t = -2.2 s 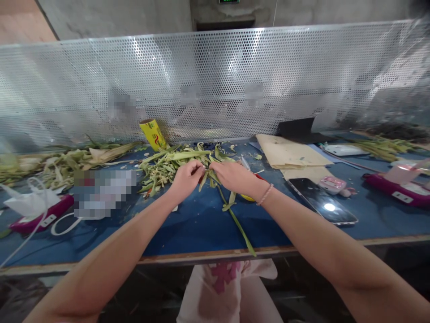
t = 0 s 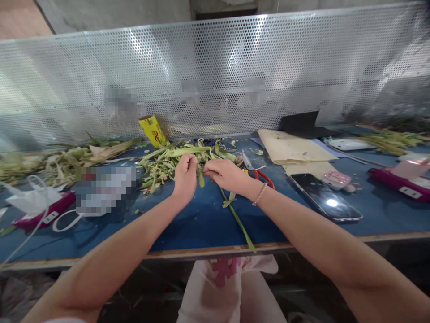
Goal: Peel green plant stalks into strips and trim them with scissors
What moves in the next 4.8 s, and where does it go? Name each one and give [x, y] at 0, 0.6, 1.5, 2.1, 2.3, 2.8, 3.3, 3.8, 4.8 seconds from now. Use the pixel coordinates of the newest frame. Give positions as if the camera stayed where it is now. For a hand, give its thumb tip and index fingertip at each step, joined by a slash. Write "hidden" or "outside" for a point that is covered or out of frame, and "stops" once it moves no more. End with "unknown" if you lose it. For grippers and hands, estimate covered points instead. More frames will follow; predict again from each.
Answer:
folded pale green plant strip: [201, 173] [208, 171] [209, 166] [201, 164] [200, 161] [201, 166] [201, 163] [203, 166] [206, 169]
left hand: [196, 159]/[195, 166] [202, 158]/[198, 166] [206, 159]/[199, 170] [197, 156]/[199, 168] [195, 154]/[200, 161] [193, 154]/[197, 162] [196, 154]/[199, 163] [200, 159]/[201, 167] [207, 158]/[202, 167]
right hand: [210, 173]/[211, 178] [216, 172]/[219, 176] [210, 166]/[214, 168] [208, 164]/[211, 171] [206, 165]/[209, 171] [207, 165]/[211, 173] [210, 157]/[214, 161] [206, 170]/[209, 171] [211, 172]/[210, 176]

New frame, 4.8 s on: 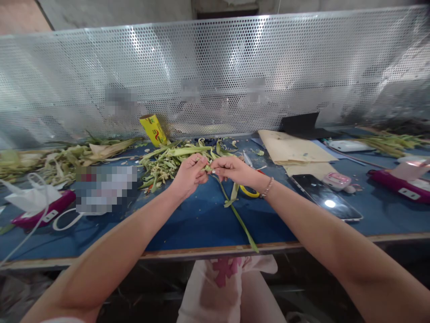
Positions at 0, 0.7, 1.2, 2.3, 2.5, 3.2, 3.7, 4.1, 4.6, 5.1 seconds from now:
folded pale green plant strip: [208, 169] [208, 161] [201, 164] [199, 167] [199, 165] [199, 167] [201, 162] [205, 160] stops
left hand: [209, 157]/[204, 166] [205, 158]/[207, 160] [195, 155]/[199, 162] [199, 161]/[203, 163] [201, 167]/[205, 163] [206, 159]/[204, 164] [200, 157]/[202, 157] [208, 165]/[207, 158] [204, 163]/[201, 160] [202, 155]/[197, 162]
right hand: [213, 172]/[212, 175] [208, 166]/[208, 172] [204, 169]/[201, 172] [204, 174]/[208, 172] [204, 172]/[209, 169] [207, 164]/[211, 173] [208, 159]/[213, 167] [208, 164]/[212, 171] [207, 169]/[208, 174] [212, 164]/[211, 171]

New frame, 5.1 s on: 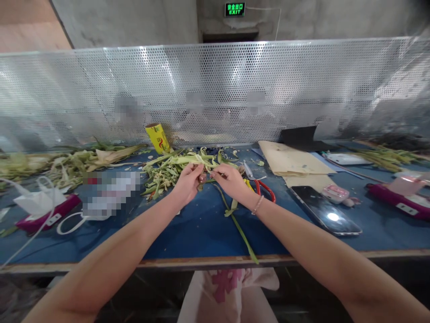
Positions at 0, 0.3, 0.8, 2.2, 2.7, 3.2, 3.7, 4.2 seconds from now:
folded pale green plant strip: [207, 168] [206, 167] [211, 167] [209, 171] [210, 169] [210, 172] [210, 174] [209, 177]
left hand: [205, 164]/[200, 170] [202, 164]/[199, 171] [213, 176]/[216, 177] [209, 170]/[206, 171] [209, 171]/[208, 166] [212, 176]/[210, 175] [210, 172]/[207, 175] [213, 183]/[214, 174]
right hand: [214, 172]/[212, 179] [212, 177]/[213, 183] [215, 172]/[213, 172] [213, 170]/[214, 170] [216, 170]/[213, 171] [216, 170]/[214, 170] [217, 172]/[211, 171] [223, 171]/[211, 168]

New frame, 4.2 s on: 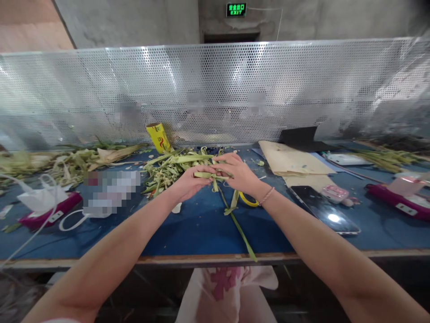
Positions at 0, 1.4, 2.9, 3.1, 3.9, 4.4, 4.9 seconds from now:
folded pale green plant strip: [209, 176] [208, 169] [211, 174] [208, 174] [210, 171] [213, 170] [209, 165]
left hand: [213, 182]/[214, 173] [212, 172]/[209, 166] [209, 170]/[207, 171] [207, 168]/[204, 170] [214, 175]/[207, 173] [211, 175]/[206, 180] [210, 169]/[204, 172]
right hand: [223, 170]/[211, 167] [214, 175]/[209, 169] [217, 170]/[215, 174] [217, 177]/[208, 174] [213, 170]/[214, 172] [211, 165]/[217, 172] [214, 169]/[214, 167]

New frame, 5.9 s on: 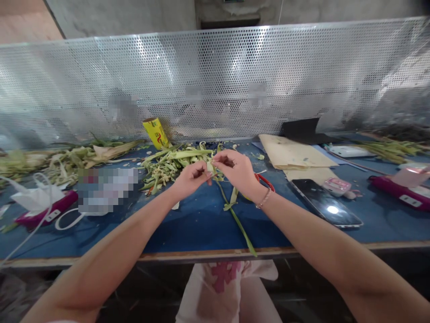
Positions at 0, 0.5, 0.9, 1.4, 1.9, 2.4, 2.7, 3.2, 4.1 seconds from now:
left hand: [213, 173]/[206, 178] [213, 175]/[206, 178] [215, 176]/[210, 176] [212, 169]/[206, 180] [206, 164]/[204, 176] [207, 166]/[204, 175] [207, 167]/[207, 173] [203, 176]/[205, 167] [211, 168]/[211, 166]
right hand: [215, 163]/[213, 162] [210, 171]/[207, 176] [210, 169]/[208, 172] [209, 168]/[210, 162] [210, 164]/[211, 164] [211, 164]/[209, 165] [211, 168]/[208, 171] [209, 170]/[210, 168] [215, 159]/[216, 163]

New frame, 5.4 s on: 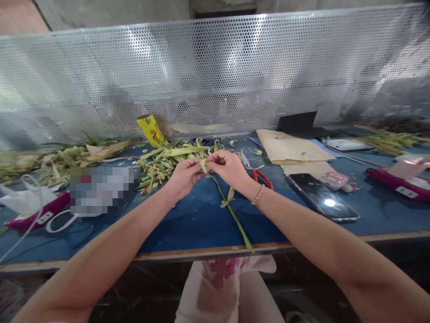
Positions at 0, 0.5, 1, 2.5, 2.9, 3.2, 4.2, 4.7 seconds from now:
left hand: [207, 164]/[206, 166] [210, 164]/[208, 167] [209, 164]/[207, 167] [206, 168]/[207, 168] [208, 169]/[209, 169] [208, 166]/[208, 168] [196, 163]/[198, 162] [194, 161]/[197, 161]
right hand: [207, 164]/[208, 163] [210, 162]/[210, 163] [209, 159]/[208, 162] [214, 173]/[200, 168] [215, 172]/[200, 169] [215, 171]/[198, 163] [211, 162]/[208, 159] [205, 170]/[202, 160]

